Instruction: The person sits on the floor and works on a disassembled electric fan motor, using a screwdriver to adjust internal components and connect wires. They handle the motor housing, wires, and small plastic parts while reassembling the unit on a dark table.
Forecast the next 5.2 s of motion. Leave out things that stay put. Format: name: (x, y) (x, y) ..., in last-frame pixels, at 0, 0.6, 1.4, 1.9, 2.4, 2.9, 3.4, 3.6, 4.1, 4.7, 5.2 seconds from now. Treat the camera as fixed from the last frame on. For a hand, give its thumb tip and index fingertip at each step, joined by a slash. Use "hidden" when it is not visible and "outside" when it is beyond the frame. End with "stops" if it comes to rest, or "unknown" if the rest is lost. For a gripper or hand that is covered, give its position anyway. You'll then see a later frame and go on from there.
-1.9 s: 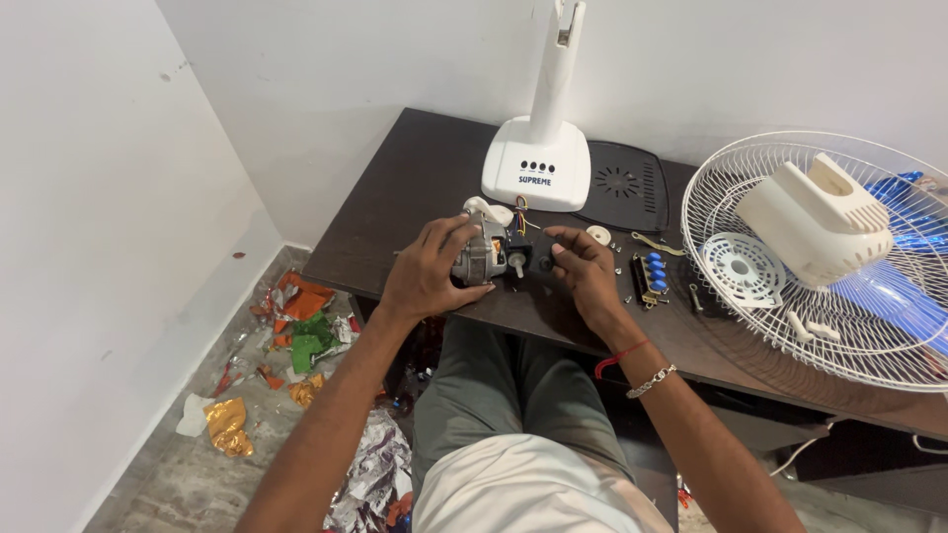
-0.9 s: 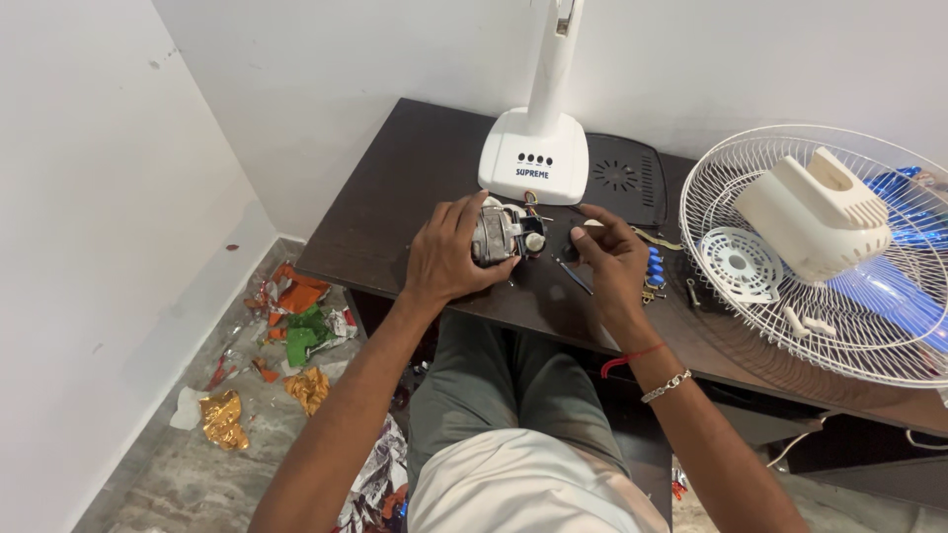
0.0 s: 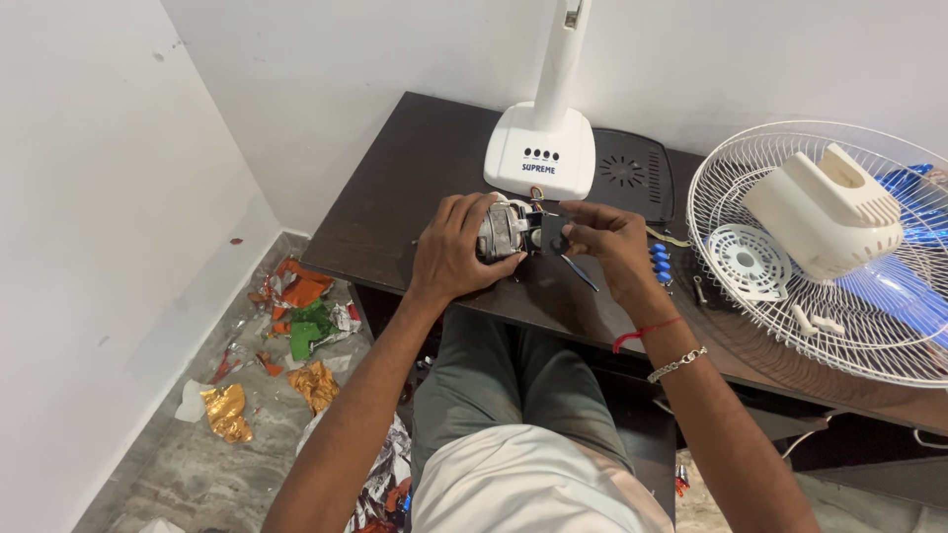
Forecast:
black plastic gearbox cover: (552, 234) (541, 229) (537, 229) (538, 229) (533, 231) stops
left hand: (519, 256)/(492, 198) (520, 256)/(493, 197) (519, 257)/(490, 197) (517, 257)/(491, 199) (502, 255)/(486, 194) (514, 259)/(511, 210) (514, 257)/(513, 219) (514, 259)/(512, 219) (515, 260)/(516, 220) (516, 255)/(508, 211) (510, 245)/(497, 209)
right hand: (567, 231)/(563, 208) (556, 222)/(551, 204) (561, 241)/(553, 184) (535, 262)/(574, 154) (531, 267)/(559, 168) (526, 263)/(560, 168) (528, 263)/(563, 172) (528, 265)/(562, 175) (536, 265)/(562, 179) (627, 236)/(628, 227) (644, 270)/(638, 253)

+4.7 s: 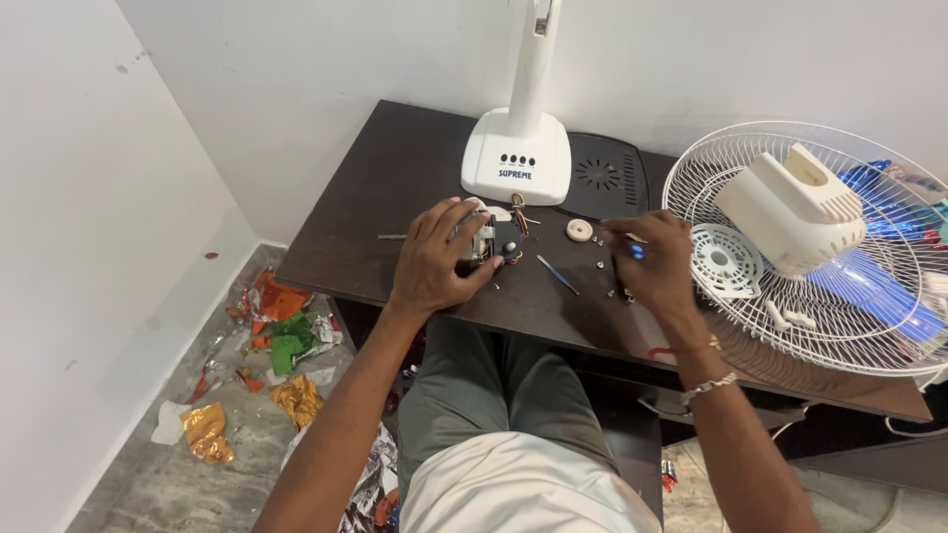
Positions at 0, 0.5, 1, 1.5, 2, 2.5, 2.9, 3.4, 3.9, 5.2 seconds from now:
small metal screw: (610, 293) (610, 293) (610, 293) (610, 291) (589, 255) (538, 252) (520, 219) stops
right hand: (604, 236)/(604, 226) (622, 269)/(616, 252) (622, 274)/(616, 266) (623, 299)/(606, 288) (598, 256)/(596, 227) (555, 245)/(550, 239) (526, 228)/(531, 218) (527, 233)/(525, 220) (522, 232)/(519, 221) (519, 227)/(516, 224)

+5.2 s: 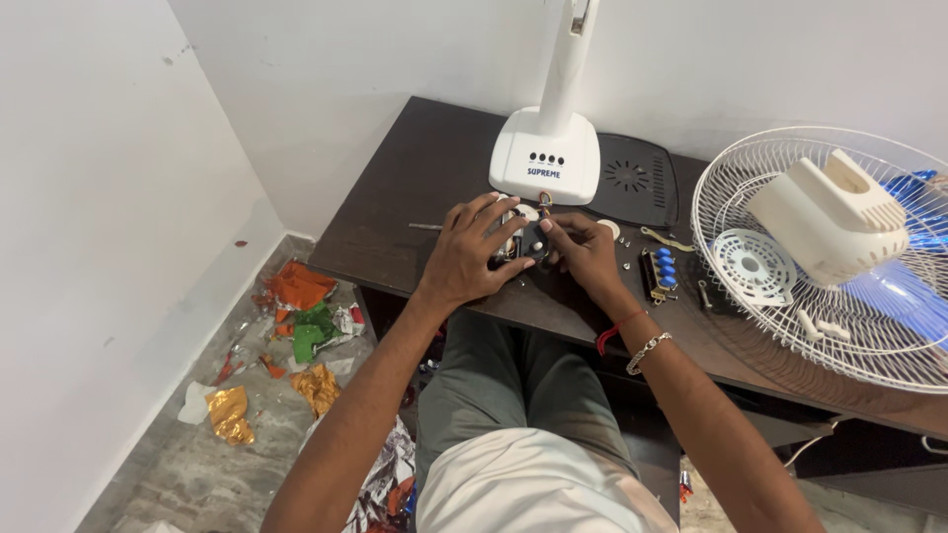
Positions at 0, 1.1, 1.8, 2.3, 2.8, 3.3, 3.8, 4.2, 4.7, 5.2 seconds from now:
right hand: (545, 226)/(541, 223) (548, 222)/(550, 221) (551, 229)/(550, 226) (547, 221)/(546, 229) (547, 225)/(546, 210) (547, 235)/(544, 223) (553, 235)/(543, 218) (542, 231)/(546, 223) (548, 233)/(545, 223) (582, 261)/(577, 264)

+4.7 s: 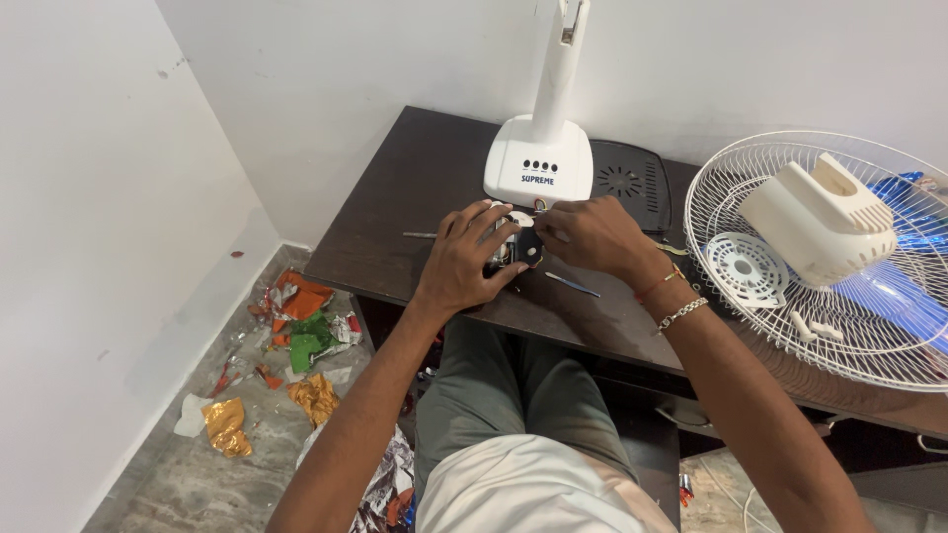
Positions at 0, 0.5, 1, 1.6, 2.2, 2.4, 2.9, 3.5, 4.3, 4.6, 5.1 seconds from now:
small blue screwdriver: (572, 284) (572, 284) (576, 294) (562, 238) (559, 227) (555, 227) (558, 227) (555, 226) (545, 222) stops
right hand: (544, 239)/(542, 229) (579, 266)/(574, 269) (588, 295)/(596, 292) (567, 252)/(556, 235) (560, 228)/(563, 226) (557, 224)/(561, 221) (552, 226)/(568, 229) (547, 229)/(550, 218) (549, 227)/(549, 228) (551, 226)/(537, 221) (566, 229)/(539, 225)

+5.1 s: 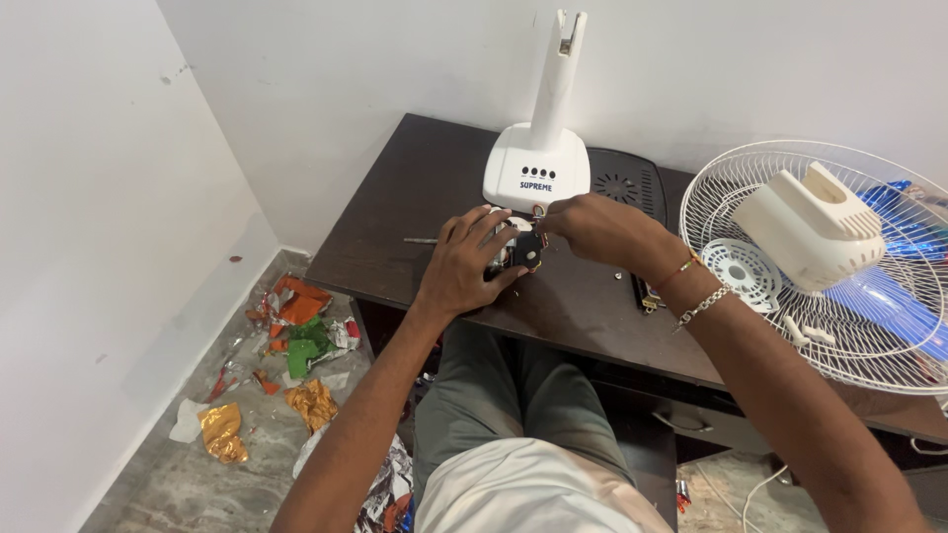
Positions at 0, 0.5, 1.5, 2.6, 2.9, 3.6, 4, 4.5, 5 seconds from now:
small blue screwdriver: (542, 227) hidden hidden (543, 231) (538, 224) (549, 221) (552, 224) (555, 227) (556, 243)
left hand: (524, 272)/(513, 231) (525, 271)/(511, 232) (525, 271)/(511, 232) (521, 272)/(512, 231) (521, 273)/(513, 231) (518, 276)/(509, 227) (517, 267)/(490, 210) (512, 274)/(491, 224) (508, 275)/(497, 222)
right hand: (565, 232)/(538, 229) (554, 236)/(541, 232) (549, 236)/(552, 212) (545, 242)/(540, 230) (534, 222)/(529, 216) (537, 220)/(535, 207) (552, 223)/(556, 220) (554, 233)/(557, 231) (553, 247)/(566, 253)

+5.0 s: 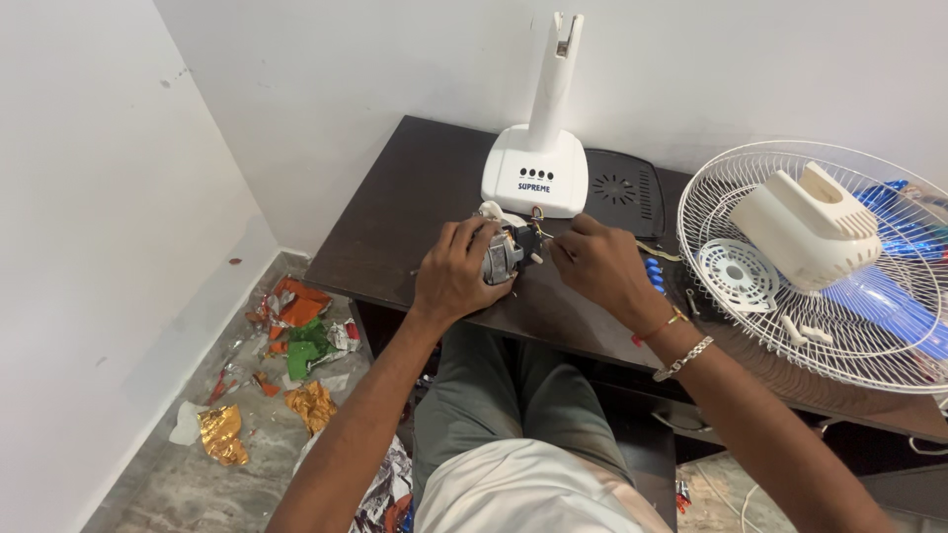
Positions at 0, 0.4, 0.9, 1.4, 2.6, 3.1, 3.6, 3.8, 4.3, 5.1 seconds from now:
right hand: (552, 247)/(565, 254) (554, 259)/(567, 265) (554, 249)/(559, 247) (549, 267)/(564, 267) (552, 249)/(563, 256) (545, 256)/(562, 267) (545, 259)/(563, 269) (543, 253)/(559, 263) (545, 249)/(550, 254) (549, 248)/(548, 268)

